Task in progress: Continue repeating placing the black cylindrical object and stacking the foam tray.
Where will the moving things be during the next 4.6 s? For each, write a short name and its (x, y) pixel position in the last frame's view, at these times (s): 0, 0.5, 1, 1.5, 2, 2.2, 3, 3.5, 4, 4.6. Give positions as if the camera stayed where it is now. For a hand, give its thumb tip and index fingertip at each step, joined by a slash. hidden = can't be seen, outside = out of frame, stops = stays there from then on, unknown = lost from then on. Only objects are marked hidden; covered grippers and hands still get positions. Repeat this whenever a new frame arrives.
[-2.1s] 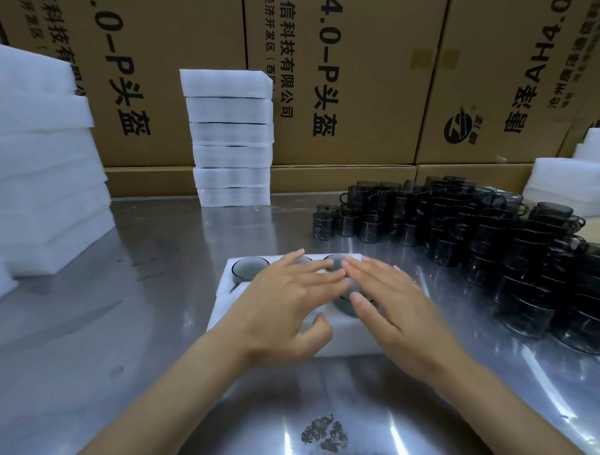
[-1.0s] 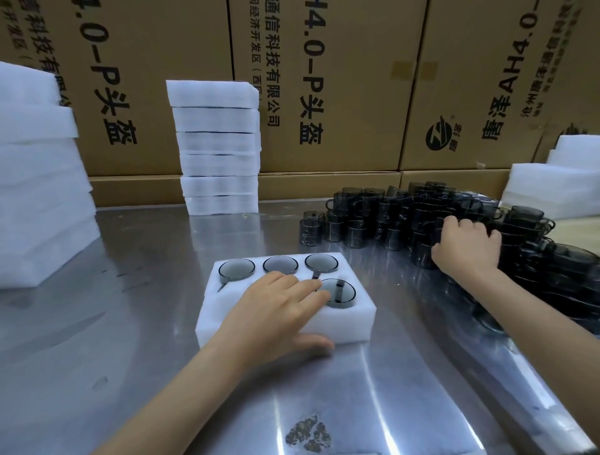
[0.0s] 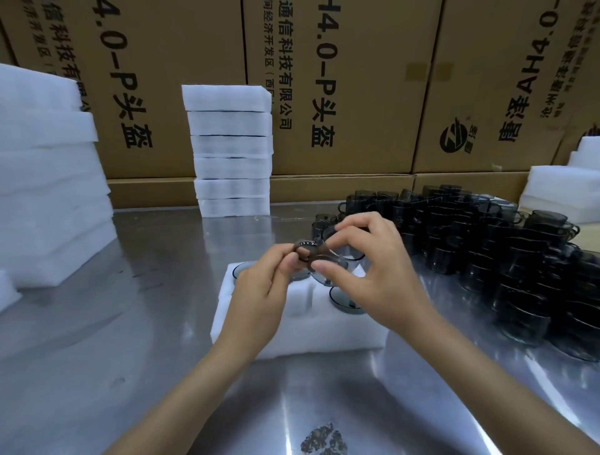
dark glass cup: (333, 259) (303, 280) (304, 289) (300, 290) (305, 305) (306, 305) (295, 303) stops
dark glass cup: hidden hidden hidden hidden hidden hidden (478, 222) (342, 236) (245, 273) (255, 290)
left hand: (292, 252)/(312, 252) (292, 254)/(309, 263) (289, 265)/(303, 257) (285, 261)/(299, 250) (301, 323)/(314, 278) (303, 324)/(311, 282) (251, 280)/(275, 286) (248, 277)/(252, 253) (276, 292)/(250, 248) (270, 308)/(263, 284)
right hand: (315, 263)/(323, 252) (281, 306)/(286, 245) (275, 312)/(286, 264) (283, 298)/(298, 255) (307, 314)/(297, 284) (306, 317)/(297, 285) (460, 238)/(465, 237) (336, 238)/(332, 238) (241, 263)/(240, 266) (257, 266)/(244, 258)

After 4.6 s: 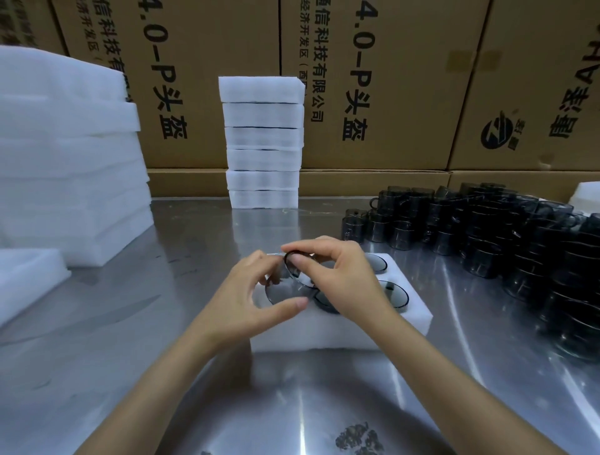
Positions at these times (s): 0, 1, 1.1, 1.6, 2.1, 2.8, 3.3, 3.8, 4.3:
white foam tray: (337, 304) (337, 304) (337, 304) (337, 304) (337, 304) (335, 301) (332, 289) (294, 187) (282, 74)
dark glass cup: (390, 296) (390, 296) (390, 296) (390, 296) (390, 296) (390, 296) (381, 277) (337, 174) (313, 62)
dark glass cup: (328, 301) (328, 301) (328, 301) (328, 301) (328, 301) (328, 301) (331, 285) (299, 180) (286, 57)
dark glass cup: (291, 281) (282, 286) (282, 288) (279, 289) (278, 300) (282, 297) (279, 286) (253, 178) (250, 48)
left hand: (307, 300)/(299, 276) (311, 299)/(289, 285) (310, 302)/(289, 285) (306, 308)/(293, 275) (289, 328)/(289, 277) (279, 330)/(285, 294) (287, 296)/(289, 276) (236, 203)/(236, 194) (240, 226)/(246, 218)
right hand: (293, 258)/(280, 249) (314, 249)/(297, 248) (313, 253)/(295, 251) (291, 278)/(274, 255) (283, 302)/(269, 274) (382, 270)/(366, 257) (389, 287)/(390, 279) (343, 186)/(337, 187) (317, 67)/(322, 80)

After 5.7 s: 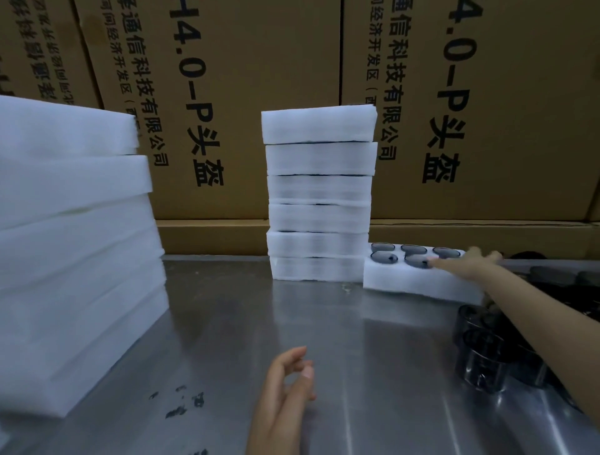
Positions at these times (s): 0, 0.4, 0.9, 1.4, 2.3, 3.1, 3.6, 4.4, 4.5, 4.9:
left hand: (302, 368)/(311, 350) (304, 369)/(312, 351) (311, 358)/(311, 349) (311, 365)/(315, 352) (295, 383)/(299, 368) outside/(40, 439) outside unknown
right hand: (427, 259)/(470, 253) (427, 282)/(411, 261) (410, 269)/(406, 252) (383, 275)/(380, 274) (401, 383)/(388, 358) outside outside outside outside (557, 436)/(558, 401)

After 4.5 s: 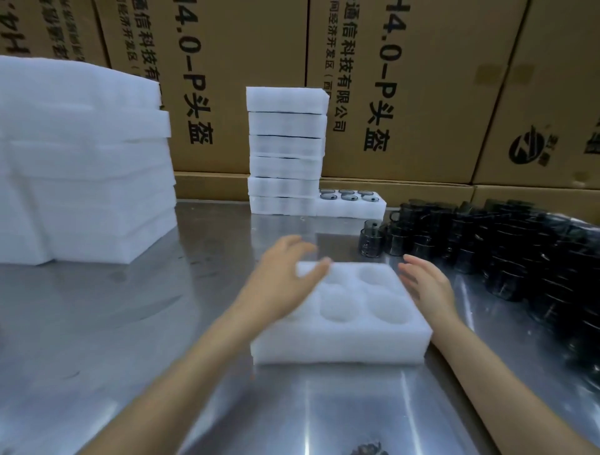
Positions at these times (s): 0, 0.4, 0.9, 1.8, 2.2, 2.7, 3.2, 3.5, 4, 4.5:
white foam tray: (339, 312) (349, 309) (347, 304) (348, 308) (348, 307) (348, 308) (348, 308) (355, 307) (350, 310) (351, 311)
dark glass cup: (370, 244) (370, 244) (368, 244) (306, 254) (301, 263) (299, 266) stops
dark glass cup: hidden hidden hidden hidden hidden hidden hidden (418, 245) (425, 251) (425, 273)
left hand: (324, 259)/(316, 243) (291, 278)/(295, 272) (289, 274)/(296, 263) (283, 265)/(294, 260) (281, 265)/(294, 255) (276, 264)/(286, 238) (281, 269)/(298, 258) (294, 282)/(285, 247) (282, 283)/(282, 246) (283, 282)/(282, 249)
right hand: (402, 266)/(400, 256) (388, 261)/(397, 253) (361, 243)/(368, 236) (293, 255)/(302, 225) (282, 267)/(290, 238) (315, 248)/(307, 216) (300, 267)/(296, 248) (408, 234)/(409, 226) (418, 257)/(427, 252) (408, 268)/(435, 287)

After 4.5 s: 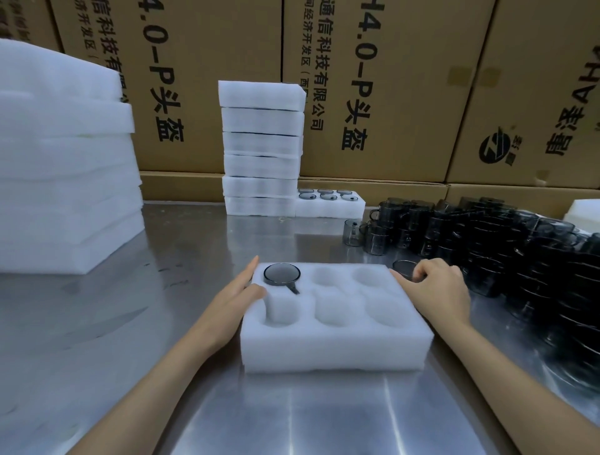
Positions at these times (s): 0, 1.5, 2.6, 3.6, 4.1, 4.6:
dark glass cup: (407, 272) (326, 268) (325, 277) stops
dark glass cup: hidden hidden (377, 241) (377, 241) (387, 251) (416, 283)
left hand: (261, 287)/(260, 252) (260, 287)/(259, 252) (320, 293)/(335, 271) (263, 275)/(265, 254) (265, 280)/(266, 255) (271, 285)/(265, 257)
right hand: (390, 267)/(417, 286) (302, 262)/(319, 256) (343, 279)/(323, 264) (381, 250)/(390, 225) (377, 250)/(399, 256) (391, 276)/(410, 273)

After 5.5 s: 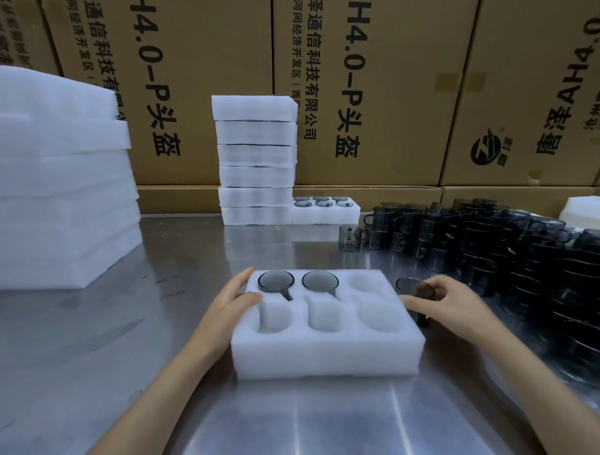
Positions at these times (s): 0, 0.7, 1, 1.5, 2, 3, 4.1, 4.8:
dark glass cup: (414, 298) (366, 269) (366, 268) (365, 272) (372, 283) (365, 280) stops
dark glass cup: hidden hidden hidden hidden hidden (486, 285) (382, 301) (382, 303)
left hand: (262, 294)/(255, 268) (260, 295)/(258, 267) (259, 294)/(259, 267) (269, 276)/(265, 246) (363, 300)/(370, 260) (358, 312)/(357, 314) (344, 304)/(353, 295) (346, 305)/(356, 287)
right hand: (396, 296)/(414, 291) (344, 255)/(360, 254) (344, 254)/(352, 251) (379, 231)/(369, 222) (388, 264)/(355, 259) (464, 287)/(475, 265) (369, 304)/(363, 270) (362, 308)/(360, 267)

